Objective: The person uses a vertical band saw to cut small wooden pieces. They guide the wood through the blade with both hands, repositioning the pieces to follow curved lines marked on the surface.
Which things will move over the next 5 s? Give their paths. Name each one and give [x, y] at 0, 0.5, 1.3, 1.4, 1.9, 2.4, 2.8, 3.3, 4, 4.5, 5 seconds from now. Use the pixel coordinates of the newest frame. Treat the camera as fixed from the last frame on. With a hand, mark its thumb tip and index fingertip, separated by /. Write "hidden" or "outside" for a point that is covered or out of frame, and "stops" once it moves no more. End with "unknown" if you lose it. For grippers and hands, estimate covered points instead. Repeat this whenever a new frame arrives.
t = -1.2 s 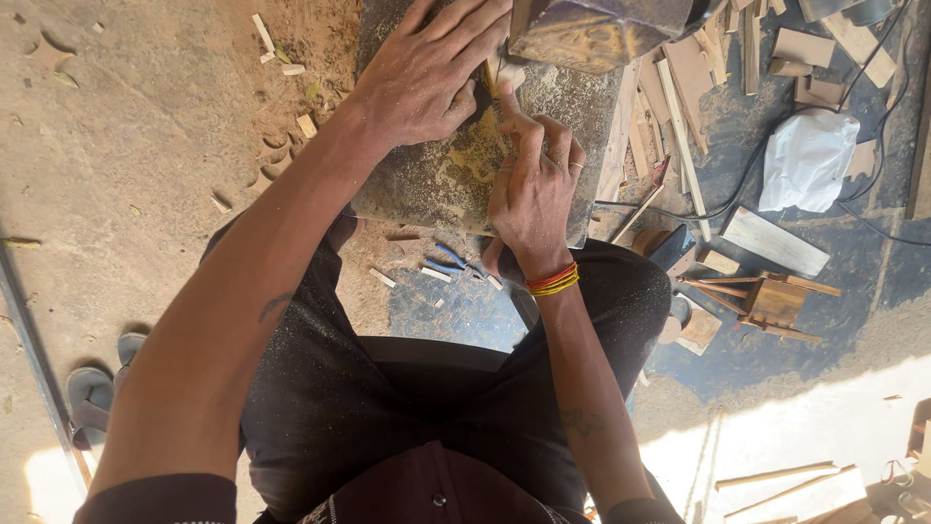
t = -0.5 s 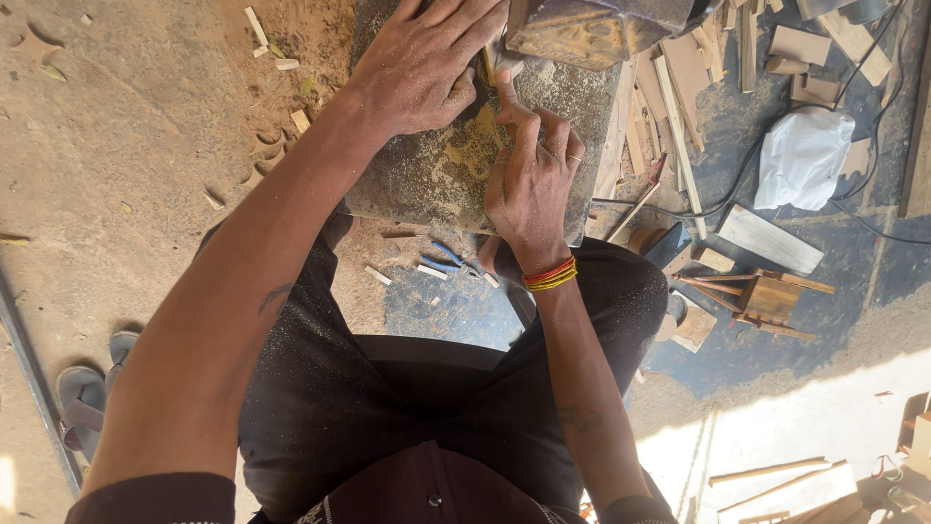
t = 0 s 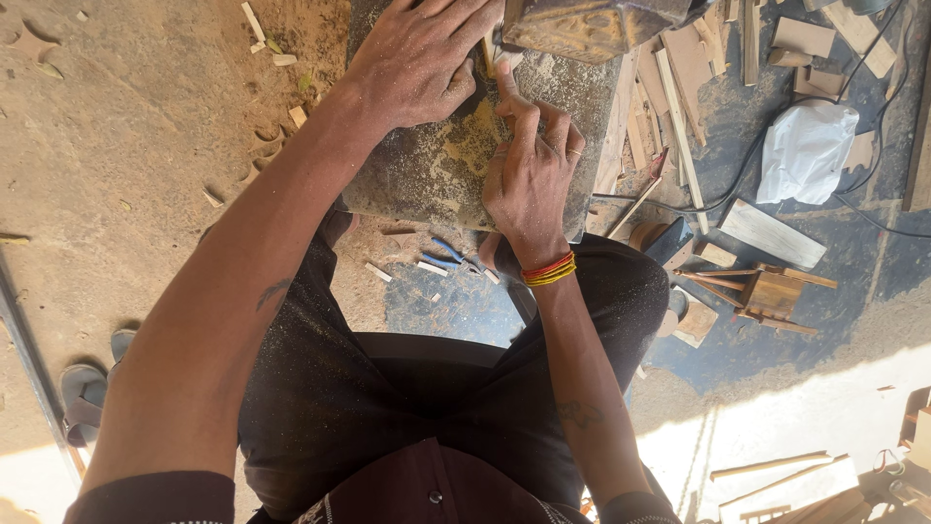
small pale wooden piece: [487, 55] [491, 37] [519, 96] [499, 106] [483, 102] [481, 96] [480, 90] [480, 89] [482, 84] [483, 83] [480, 77]
left hand: [466, 66]/[492, 4] [467, 57]/[487, 1] [445, 118]/[454, 76] [469, 142]/[473, 102] [476, 155]/[483, 91] [450, 148]/[480, 85] [446, 143]/[477, 81] [449, 137]/[476, 77] [452, 134]/[478, 75] [453, 129]/[478, 72] [459, 118]/[480, 61]
right hand: [512, 157]/[512, 72] [509, 155]/[512, 72] [527, 116]/[550, 84] [505, 149]/[527, 115] [491, 157]/[484, 124] [485, 153]/[479, 115] [485, 153]/[478, 109] [493, 151]/[475, 105] [495, 148]/[477, 102] [495, 145]/[480, 102] [492, 140]/[478, 95]

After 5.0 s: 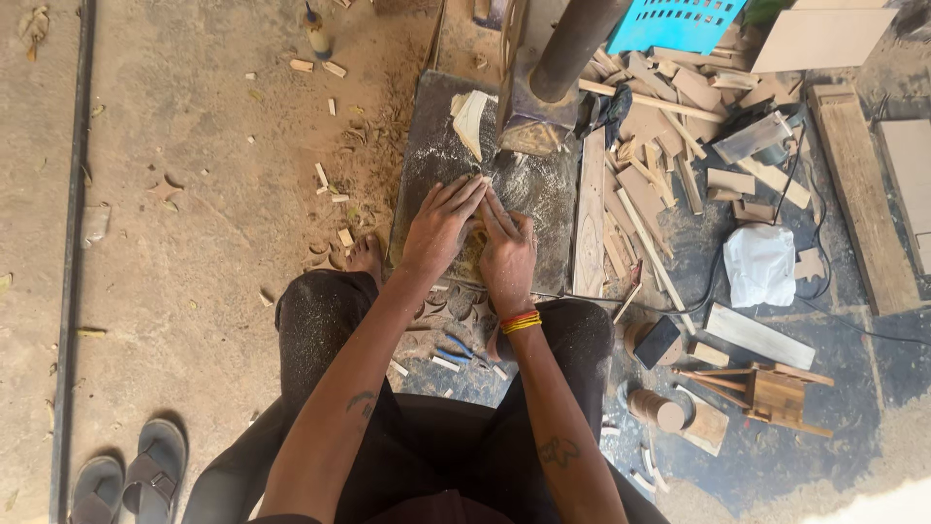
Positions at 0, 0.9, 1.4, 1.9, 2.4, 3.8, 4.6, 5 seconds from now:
small pale wooden piece: [483, 189] [484, 188] [484, 184] [483, 197] [485, 209] [493, 199] stops
left hand: [469, 219]/[483, 180] [467, 217]/[483, 180] [469, 215]/[486, 178] [472, 231]/[481, 186] [476, 232]/[468, 200] [475, 225]/[480, 186] stops
right hand: [493, 230]/[482, 199] [492, 231]/[482, 197] [493, 230]/[483, 199] [494, 230]/[486, 205] [504, 228]/[509, 208] [495, 220]/[500, 198] [505, 218]/[507, 193] [505, 214]/[506, 192]

